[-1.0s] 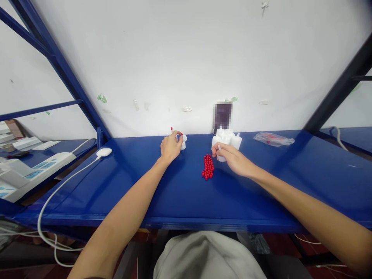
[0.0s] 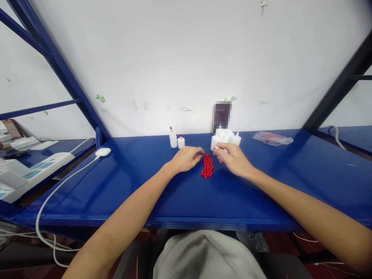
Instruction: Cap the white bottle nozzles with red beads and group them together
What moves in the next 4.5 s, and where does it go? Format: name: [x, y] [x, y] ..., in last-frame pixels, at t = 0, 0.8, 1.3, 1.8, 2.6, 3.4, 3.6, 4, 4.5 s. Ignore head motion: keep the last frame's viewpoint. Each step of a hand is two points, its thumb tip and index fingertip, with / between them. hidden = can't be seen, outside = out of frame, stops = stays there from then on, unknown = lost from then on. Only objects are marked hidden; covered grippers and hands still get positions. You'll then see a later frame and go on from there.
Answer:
white nozzle cap: [217, 150] [220, 154] [217, 152] [216, 152] [193, 136] [182, 137] stops
left hand: [201, 157]/[205, 156] [215, 152]/[216, 151] [219, 158]/[219, 155] [221, 158]/[218, 156] [190, 135]/[189, 136] [180, 134]/[181, 131] [195, 145]/[198, 144] [202, 155]/[208, 153] [203, 156]/[207, 154]

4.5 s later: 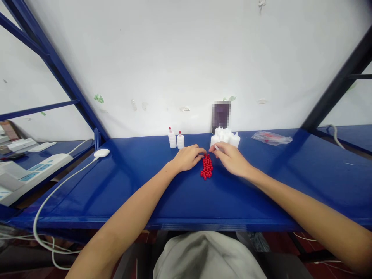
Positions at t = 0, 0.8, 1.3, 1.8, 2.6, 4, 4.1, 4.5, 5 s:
white nozzle cap: [217, 148] [215, 150] [213, 152] [199, 135] [179, 133] stops
left hand: [202, 156]/[206, 154] [210, 150]/[210, 148] [212, 156]/[215, 154] [195, 137]/[193, 136] [179, 129]/[181, 127] [203, 152]/[204, 151] [206, 148]/[206, 147] [210, 156]/[215, 154] [212, 160]/[219, 155]
right hand: [215, 151]/[210, 153] [212, 149]/[216, 159] [210, 152]/[211, 160] [216, 144]/[214, 140] [222, 143]/[221, 145] [213, 151]/[210, 152] [213, 151]/[212, 156] [210, 153]/[210, 161] [211, 153]/[217, 165]

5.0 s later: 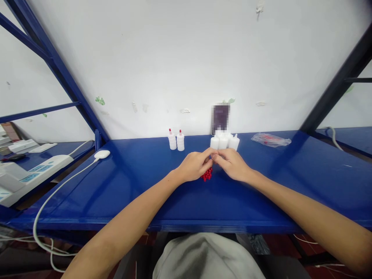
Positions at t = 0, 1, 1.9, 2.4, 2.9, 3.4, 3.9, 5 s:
white nozzle cap: [214, 156] [183, 155] [172, 152] stops
white nozzle cap: hidden hidden hidden [220, 158] [216, 157] [215, 159] [181, 144] [172, 149]
left hand: [212, 161]/[218, 157] [184, 152]/[180, 155] [200, 158]/[200, 161] [201, 163]/[203, 162] [212, 158]/[214, 156] [214, 164]/[218, 161] [179, 143]/[179, 142] [202, 160]/[210, 155]
right hand: [211, 155]/[216, 167] [220, 149]/[217, 153] [218, 150]/[218, 160] [216, 149]/[218, 162] [213, 154]/[218, 164] [214, 159]/[219, 169] [211, 150]/[215, 163] [218, 144]/[218, 150]

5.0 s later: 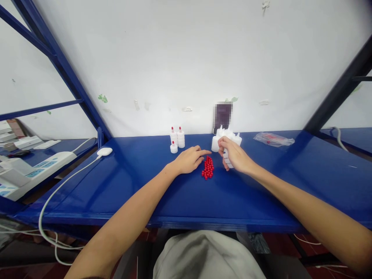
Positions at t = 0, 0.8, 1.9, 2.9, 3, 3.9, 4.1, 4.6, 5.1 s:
white nozzle cap: [225, 153] [218, 149] [220, 157] [217, 158] [217, 158] [174, 142] stops
left hand: [203, 158]/[211, 154] [209, 150]/[210, 149] [215, 157]/[216, 155] [215, 162]/[217, 161] [215, 162]/[218, 161] [174, 138]/[171, 139] [175, 142]/[172, 143] [200, 156]/[209, 152] [202, 157]/[206, 157]
right hand: [220, 143]/[220, 149] [217, 154]/[214, 148] [216, 151]/[223, 164] [214, 159]/[214, 166] [215, 158]/[213, 165] [223, 149]/[220, 153] [224, 148]/[220, 150] [213, 150]/[211, 147] [217, 152]/[215, 154]

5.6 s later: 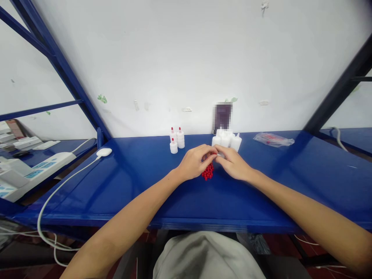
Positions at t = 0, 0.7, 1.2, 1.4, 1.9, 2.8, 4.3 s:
white nozzle cap: [219, 153] [217, 157] [194, 140] [166, 135] [172, 139] stops
white nozzle cap: hidden hidden hidden hidden hidden [217, 147] [214, 154]
left hand: [216, 156]/[217, 155] [214, 161]/[223, 155] [190, 138]/[189, 140] [171, 132]/[168, 134] [174, 137]/[171, 139] [203, 159]/[206, 159] [211, 157]/[215, 155]
right hand: [215, 157]/[213, 160] [214, 155]/[222, 166] [214, 150]/[210, 154] [211, 152]/[210, 156] [211, 153]/[210, 156] [214, 148]/[213, 153] [210, 153]/[211, 160]

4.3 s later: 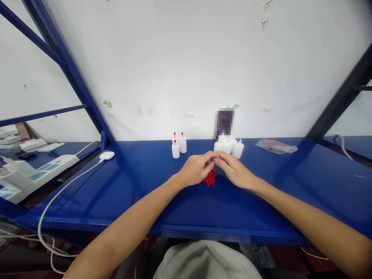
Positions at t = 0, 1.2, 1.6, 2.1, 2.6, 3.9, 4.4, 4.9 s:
white nozzle cap: [216, 160] [177, 141] stops
white nozzle cap: hidden [233, 152] [225, 158] [226, 158] [222, 158] [218, 162] [202, 156] [190, 154]
stack of white nozzle caps: [238, 150] [233, 160] [228, 160] hidden hidden hidden hidden hidden
left hand: [214, 163]/[218, 161] [181, 140]/[181, 139] [204, 165]/[215, 162] [204, 163]/[207, 164] [217, 160]/[218, 158] [216, 167]/[220, 164] [202, 153]/[200, 154] [193, 152]/[190, 148]
right hand: [213, 159]/[213, 166] [230, 151]/[232, 150] [219, 159]/[218, 160] [213, 164]/[223, 162] [219, 161]/[217, 163] [215, 162]/[221, 173] [216, 156]/[219, 167] [218, 168]/[214, 165]

